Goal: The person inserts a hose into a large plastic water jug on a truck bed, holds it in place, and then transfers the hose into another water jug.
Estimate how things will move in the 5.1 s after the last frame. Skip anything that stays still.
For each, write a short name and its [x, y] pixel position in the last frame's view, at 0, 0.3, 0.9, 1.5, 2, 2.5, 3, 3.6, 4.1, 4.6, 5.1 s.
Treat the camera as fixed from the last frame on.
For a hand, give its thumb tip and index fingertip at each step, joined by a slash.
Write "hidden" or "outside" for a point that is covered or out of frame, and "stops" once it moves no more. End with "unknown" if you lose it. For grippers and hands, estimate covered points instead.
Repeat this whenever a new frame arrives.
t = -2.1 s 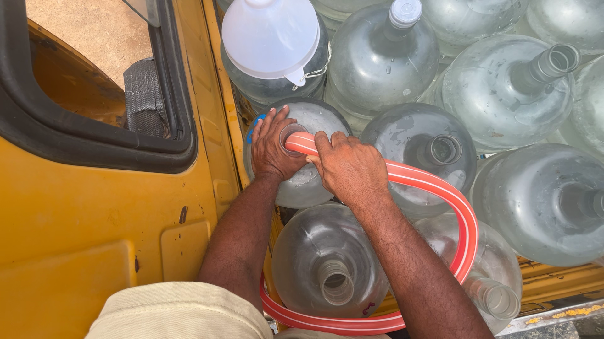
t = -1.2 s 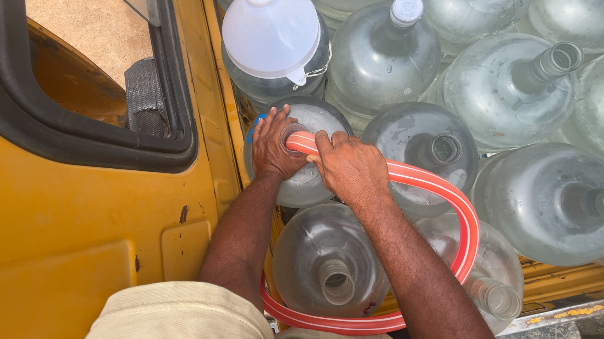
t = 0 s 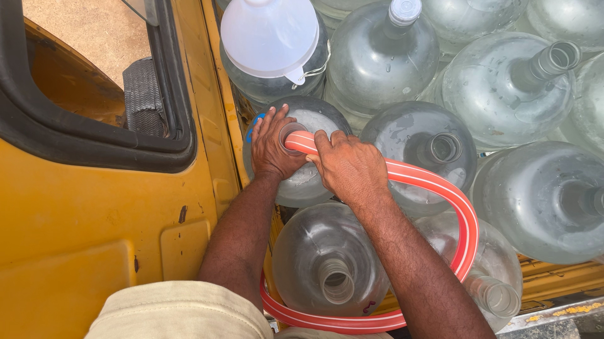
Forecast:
red hose with white stripes: [459, 201] [459, 200] [459, 200] [426, 199] [446, 219] outside outside [566, 303] [552, 288] stops
left hand: [317, 156]/[294, 121] [317, 157]/[294, 121] [318, 155]/[294, 121] [275, 156]/[234, 127] [290, 153]/[287, 130] [332, 176]/[326, 139] outside/[385, 277] [357, 325]/[362, 260] [450, 291]/[460, 263] [453, 292]/[490, 264] [458, 296]/[487, 265]
right hand: [309, 160]/[324, 137] [309, 161]/[324, 136] [320, 167]/[324, 132] [429, 282]/[437, 262] [399, 328]/[390, 318] outside outside outside/[527, 325] outside/[439, 328] [462, 309]/[466, 292] [446, 304]/[455, 295]

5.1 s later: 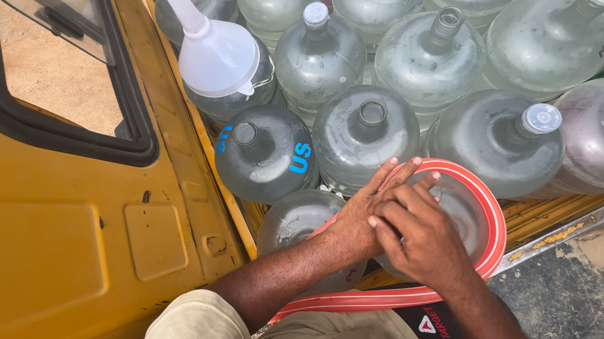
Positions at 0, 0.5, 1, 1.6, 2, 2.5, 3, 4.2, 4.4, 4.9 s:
red hose with white stripes: [478, 186] [478, 186] [488, 190] [473, 186] [467, 182] [461, 177] [460, 172] [452, 160] [449, 156] [459, 157]
left hand: [405, 228]/[422, 192] [355, 189]/[361, 163] [341, 205]/[338, 186] [347, 205]/[341, 186] [346, 208]/[340, 186] [344, 215]/[339, 187] [336, 224]/[338, 187] [338, 212]/[340, 188] [339, 205]/[338, 184] [340, 208]/[336, 189]
right hand: [371, 222]/[376, 212] [375, 235]/[382, 229] [302, 267]/[306, 233] [322, 236]/[311, 233] [322, 221]/[315, 234] [334, 210]/[322, 220] [323, 220]/[319, 224] [301, 233]/[305, 230] [289, 245]/[296, 235] [295, 241]/[301, 238]

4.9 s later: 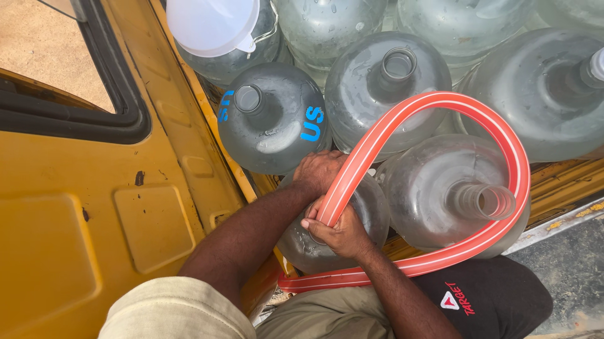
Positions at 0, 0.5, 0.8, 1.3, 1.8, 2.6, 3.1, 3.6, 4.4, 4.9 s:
right hand: [305, 224]/[312, 220] [304, 228]/[310, 224] [306, 228]/[311, 225] [305, 229]/[311, 224] [304, 228]/[309, 224] [304, 229]/[311, 226] [302, 220]/[316, 230] [305, 217]/[318, 230] [307, 214]/[313, 231] [305, 218]/[318, 231]

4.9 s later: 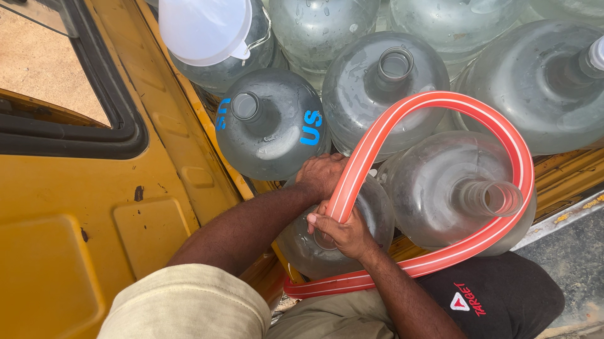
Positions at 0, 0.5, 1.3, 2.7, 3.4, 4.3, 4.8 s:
red hose with white stripes: [495, 120] [499, 124] [509, 129] [501, 126] stops

